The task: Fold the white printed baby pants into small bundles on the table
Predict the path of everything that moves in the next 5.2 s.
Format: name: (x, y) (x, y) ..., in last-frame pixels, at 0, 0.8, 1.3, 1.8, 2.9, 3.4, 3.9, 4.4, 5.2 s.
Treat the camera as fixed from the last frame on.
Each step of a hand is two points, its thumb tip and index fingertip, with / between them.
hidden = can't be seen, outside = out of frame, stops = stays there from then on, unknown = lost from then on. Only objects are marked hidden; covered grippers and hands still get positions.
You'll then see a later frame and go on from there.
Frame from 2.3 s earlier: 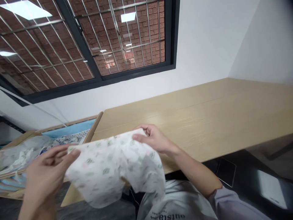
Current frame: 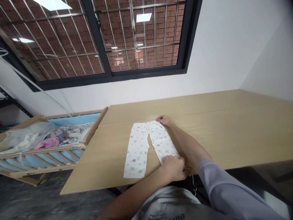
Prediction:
white printed baby pants: (147, 145) (146, 145) (139, 149) (137, 152) (137, 151) (136, 151) (137, 149) (145, 155) (142, 140)
left hand: (191, 172)/(182, 168) (167, 162)/(167, 170) (131, 167)/(130, 178) (125, 173)/(124, 185) (140, 191)/(141, 178) (140, 188)/(141, 177) (130, 182)/(133, 176) (133, 184)/(140, 176) (134, 128)/(135, 129)
right hand: (156, 121)/(157, 121) (153, 119)/(153, 116) (137, 121)/(137, 120) (129, 125)/(132, 124) (134, 149)/(128, 142) (136, 130)/(133, 125) (146, 189)/(141, 178) (160, 179)/(155, 176) (144, 127)/(144, 128)

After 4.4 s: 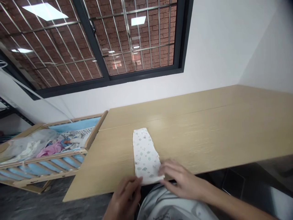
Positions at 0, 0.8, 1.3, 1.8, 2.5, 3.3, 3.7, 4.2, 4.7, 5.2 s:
white printed baby pants: (146, 156) (143, 141) (142, 138) (143, 143) (143, 140) (146, 141) (145, 140) stops
left hand: (136, 186)/(142, 178) (134, 129)/(136, 131) (150, 160)/(143, 152) (150, 162)/(142, 153) (137, 156)/(141, 154) (137, 145)/(139, 146) (135, 135)/(137, 136) (139, 135)/(136, 130) (147, 139)/(141, 133) (146, 143)/(139, 133)
right hand: (162, 180)/(157, 177) (145, 128)/(144, 129) (138, 151)/(130, 144) (137, 137)/(132, 132) (153, 151)/(152, 149) (154, 138)/(155, 142) (149, 129)/(149, 131) (146, 133)/(145, 126) (143, 144)/(141, 133) (147, 138)/(148, 129)

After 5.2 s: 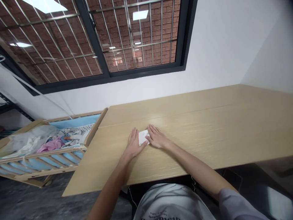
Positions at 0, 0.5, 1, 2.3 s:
left hand: (146, 142)/(139, 131) (140, 145)/(143, 138) (134, 137)/(136, 133) (155, 160)/(148, 152)
right hand: (146, 136)/(148, 127) (146, 145)/(144, 133) (146, 141)/(144, 139) (145, 155)/(136, 149)

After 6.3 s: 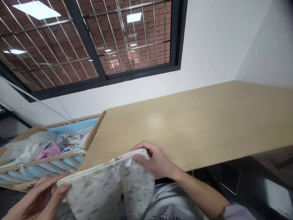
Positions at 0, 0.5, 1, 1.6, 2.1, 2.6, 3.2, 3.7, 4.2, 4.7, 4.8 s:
white printed baby pants: (110, 186) (141, 154) (146, 149) (146, 147) (144, 148) (143, 148) (134, 152) (134, 156) (131, 152) (133, 154) (133, 155)
right hand: (133, 158)/(131, 153) (147, 125)/(148, 125) (150, 122)/(149, 121) (151, 121)/(152, 121) (150, 123)/(152, 122) unknown

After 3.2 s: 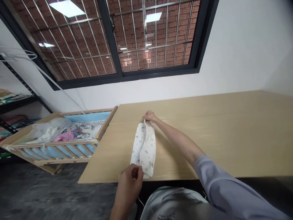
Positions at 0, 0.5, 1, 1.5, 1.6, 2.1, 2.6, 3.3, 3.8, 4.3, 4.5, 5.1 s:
white printed baby pants: (145, 149) (143, 153) (142, 148) (143, 151) (143, 151) (142, 148) (150, 153) (150, 144) (149, 142) (149, 138) (148, 139) (149, 141)
left hand: (141, 167)/(141, 176) (131, 175)/(132, 183) (149, 187)/(146, 172) (150, 190)/(147, 172) (150, 190)/(147, 172) (139, 181)/(142, 172) (142, 187)/(153, 183) (144, 131)/(144, 131) (143, 129)/(143, 129) (157, 162)/(149, 154) (156, 162)/(149, 151) (149, 158)/(147, 153)
right hand: (145, 120)/(145, 120) (139, 125)/(139, 125) (134, 166)/(126, 156) (138, 137)/(135, 131) (140, 132)/(137, 126) (144, 152)/(142, 152) (163, 186)/(155, 185) (154, 131)/(151, 129) (152, 129)/(150, 128) (146, 155)/(137, 148) (145, 148)/(139, 142) (147, 132)/(144, 126)

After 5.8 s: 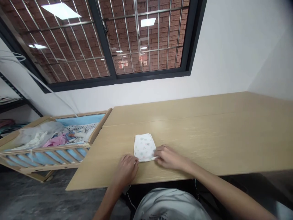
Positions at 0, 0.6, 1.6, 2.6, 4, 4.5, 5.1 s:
white printed baby pants: (145, 148) (145, 143) (143, 143) (143, 142) (148, 144) stops
left hand: (136, 161)/(138, 162) (135, 139)/(136, 139) (150, 144)/(145, 133) (143, 149)/(140, 139) (143, 149)/(140, 148) (161, 165)/(155, 157) (155, 157)/(150, 150)
right hand: (157, 157)/(156, 160) (151, 135)/(151, 137) (145, 146)/(141, 134) (148, 142)/(146, 133) (146, 135)/(147, 132) (144, 158)/(135, 152) (147, 139)/(141, 133)

